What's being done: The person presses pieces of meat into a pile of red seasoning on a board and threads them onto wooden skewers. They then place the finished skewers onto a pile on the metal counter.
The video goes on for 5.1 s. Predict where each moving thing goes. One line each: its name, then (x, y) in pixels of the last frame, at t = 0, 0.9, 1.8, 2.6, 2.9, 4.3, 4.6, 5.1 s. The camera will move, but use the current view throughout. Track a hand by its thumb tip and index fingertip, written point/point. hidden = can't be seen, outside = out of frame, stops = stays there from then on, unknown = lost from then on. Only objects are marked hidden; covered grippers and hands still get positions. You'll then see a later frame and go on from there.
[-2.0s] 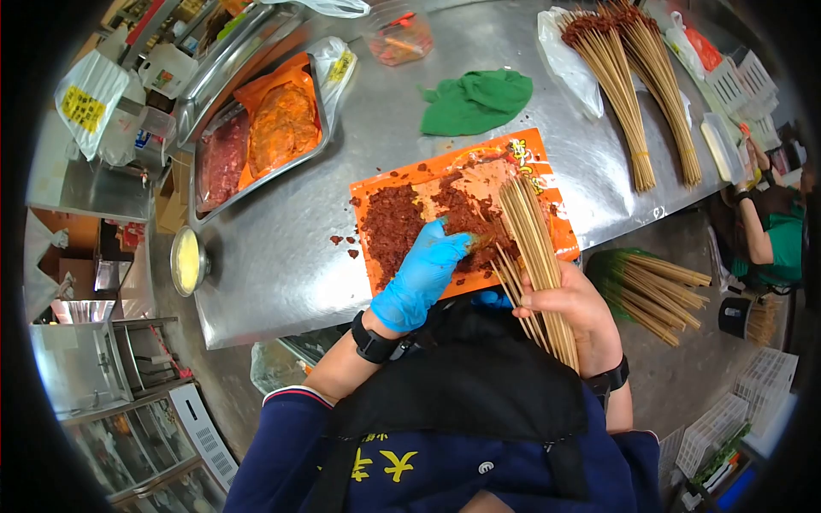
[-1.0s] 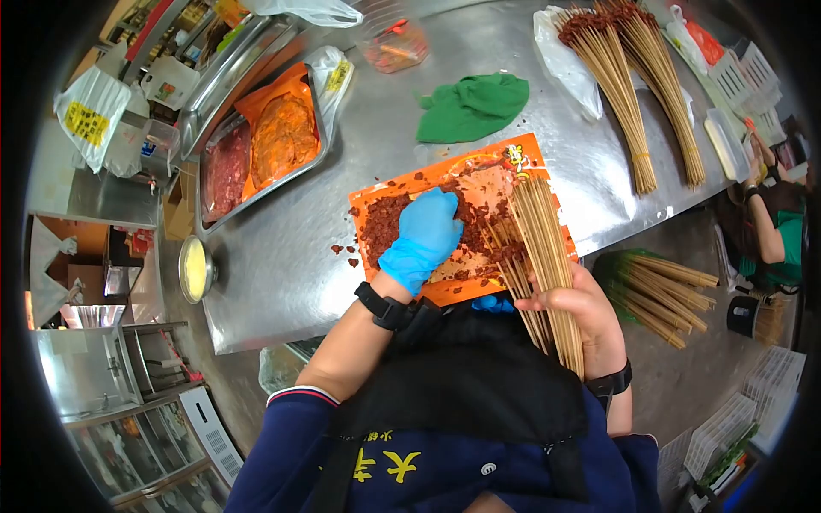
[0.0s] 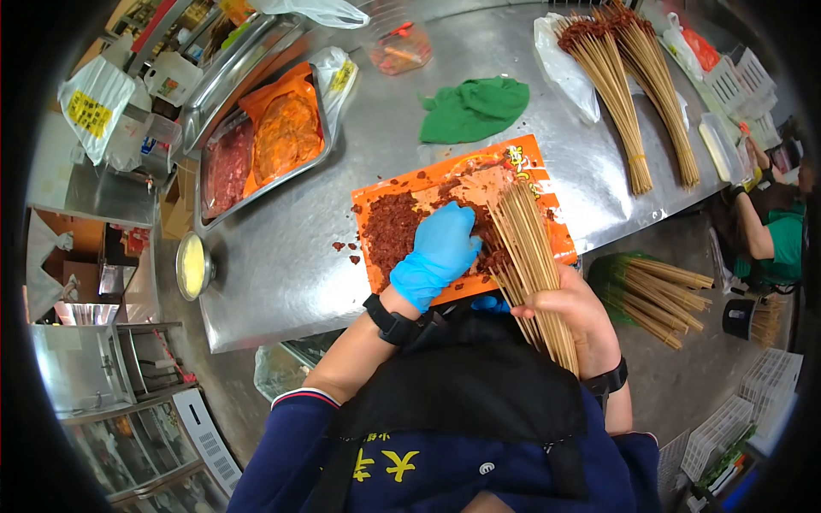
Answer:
bundle of bare wooden skewers: (540, 272) (528, 271) (531, 270) (531, 270) (530, 270) (567, 266) (562, 270) (546, 270)
small bunch of meat skewers: (516, 298) (503, 293) (504, 293) (504, 293) (504, 294) (530, 287) (528, 291) (517, 293)
left hand: (475, 240)/(463, 229) (431, 211)/(439, 192) (446, 216)/(448, 197) (442, 216)/(448, 193) (442, 223)/(456, 205) (475, 237)/(466, 225) (466, 240)/(459, 228) (426, 207)/(436, 189)
right hand: (535, 300)/(514, 272) (516, 308)/(507, 287) (518, 304)/(509, 284) (518, 305)/(509, 285) (517, 305)/(510, 285) (563, 286)/(547, 262) (557, 290)/(542, 264) (541, 294)/(527, 268)

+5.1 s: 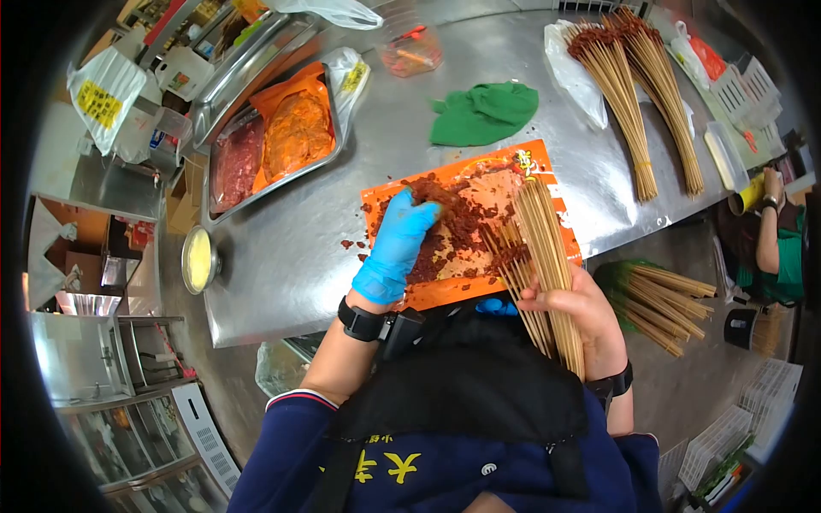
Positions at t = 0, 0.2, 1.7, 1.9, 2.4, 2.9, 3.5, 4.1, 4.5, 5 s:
bundle of bare wooden skewers: (553, 272) (542, 273) (538, 273) stops
small bunch of meat skewers: (523, 294) (513, 295) stops
left hand: (437, 207)/(446, 190) (425, 204)/(437, 187) (422, 206)/(426, 188) (417, 195)/(421, 179) (439, 211)/(444, 186) (440, 213)/(442, 185) (459, 224)/(463, 204) (448, 210)/(454, 195) (446, 207)/(453, 190) (444, 210)/(441, 187)
right hand: (547, 295)/(533, 269) (532, 299)/(518, 270) (523, 300)/(520, 286) (528, 296)/(524, 283) (523, 299)/(518, 288) stops

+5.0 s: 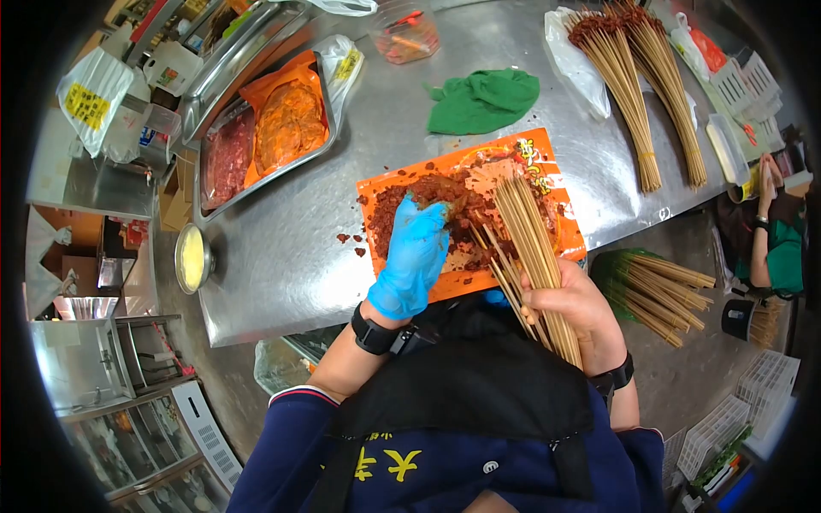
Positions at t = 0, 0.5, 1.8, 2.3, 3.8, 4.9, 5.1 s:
bundle of bare wooden skewers: (541, 267) (541, 266) (555, 263) (570, 262) (534, 270) stops
small bunch of meat skewers: (513, 291) (513, 292) (518, 292) (535, 281) (506, 291) stops
left hand: (446, 203)/(441, 178) (456, 214)/(460, 186) (482, 241)/(485, 233) (430, 208)/(426, 200) (437, 204)/(449, 190) stops
right hand: (529, 296)/(525, 284) (530, 295)/(524, 282) (547, 291)/(534, 272) (565, 283)/(550, 264) (520, 300)/(511, 287) stops

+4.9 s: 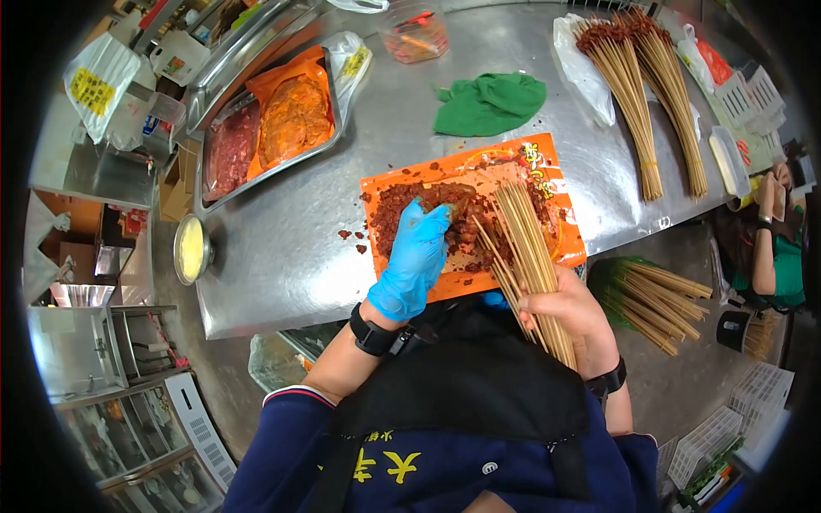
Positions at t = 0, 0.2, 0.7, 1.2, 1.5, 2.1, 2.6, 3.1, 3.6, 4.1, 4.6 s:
bundle of bare wooden skewers: (539, 272) (539, 273) (543, 271) (554, 268) (579, 269) (575, 270) (572, 272) (574, 273) (575, 275) (569, 274) (581, 275)
small bunch of meat skewers: (512, 294) (512, 294) (516, 293) (521, 289) (541, 284) (540, 285) (538, 288) (539, 288) (539, 288) (535, 289) (546, 290)
left hand: (448, 208)/(453, 188) (444, 207)/(452, 190) (477, 235)/(490, 218) (473, 229)/(467, 225) (461, 218)/(457, 208) (447, 221)/(465, 197) (446, 218)/(457, 200) (464, 253)/(464, 237) (457, 245)/(447, 234) (450, 227)/(461, 203) (488, 262)/(484, 245)
right hand: (522, 300)/(517, 289) (524, 300)/(518, 288) (527, 298)/(519, 286) (546, 291)/(529, 276) (573, 283)/(556, 261) (570, 285)/(554, 264) (565, 287)/(548, 265) unknown

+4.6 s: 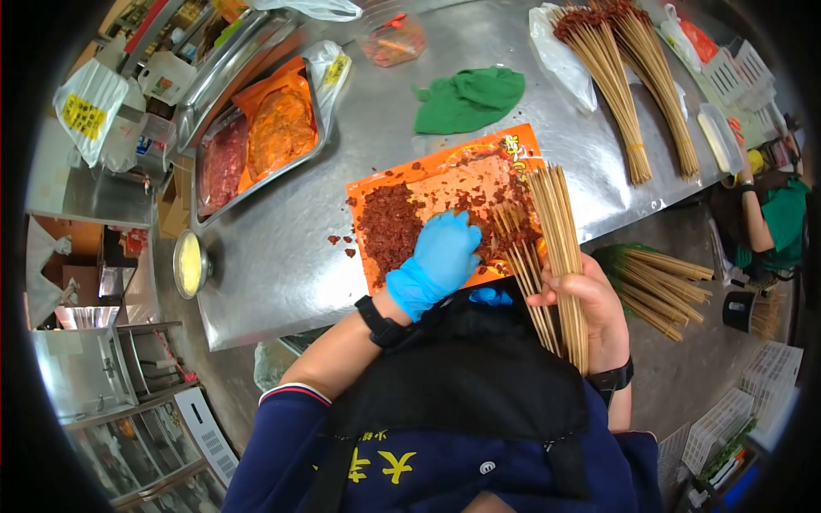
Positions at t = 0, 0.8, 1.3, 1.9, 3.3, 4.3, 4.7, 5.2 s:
bundle of bare wooden skewers: (566, 263) (571, 267) (569, 270) (535, 250) (754, 166) (544, 82) stops
small bunch of meat skewers: (530, 281) (528, 287) (524, 289) (488, 282) (476, 282) (462, 270) (480, 201) (635, 78)
left hand: (474, 256)/(468, 240) (477, 214)/(475, 205) (446, 243)/(441, 230) (450, 202)/(467, 185) (379, 177)/(403, 162) (322, 178)/(347, 163) (322, 126)/(351, 105) (370, 198)/(393, 180)
right hand: (559, 282)/(544, 261) (559, 284)/(550, 268) (554, 300)/(543, 272) (519, 293)/(499, 262) unknown

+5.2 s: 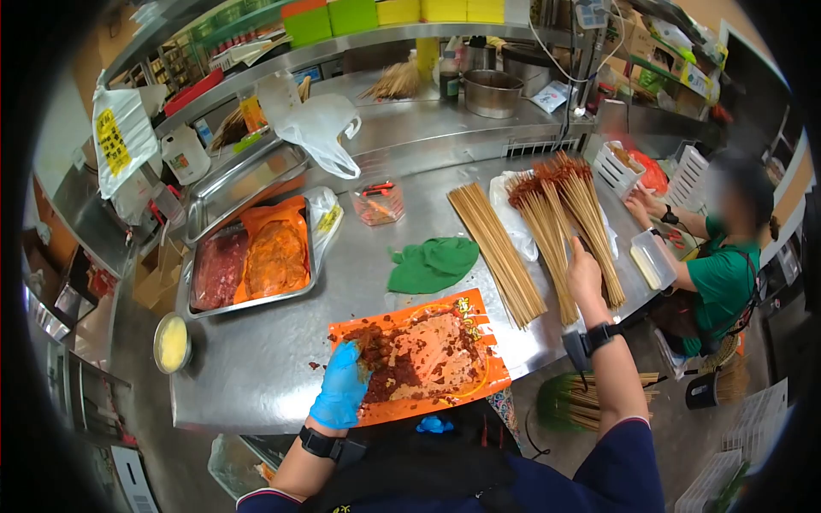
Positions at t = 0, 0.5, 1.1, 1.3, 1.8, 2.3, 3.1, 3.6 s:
orange plastic sheet with red seasoning: (417, 357) (417, 357) (417, 357) (417, 357) (417, 357) (406, 360) (381, 361) (375, 371)
large bundle of meat skewers: (548, 244) (548, 244) (558, 231) (559, 222) (562, 229) stops
left hand: (354, 340)/(371, 328) (338, 371)/(349, 353) (334, 375)/(345, 359) (331, 375)/(341, 361) (410, 381)/(408, 368) (329, 364)/(332, 344) (350, 381)/(340, 375) (240, 379)/(245, 360)
right hand: (576, 260)/(576, 238) (564, 270)/(573, 245) (584, 286)/(584, 248) (586, 273)/(585, 238) (507, 366)/(512, 350) (472, 369)/(467, 356) (399, 376)/(394, 358) (383, 354)/(370, 333)

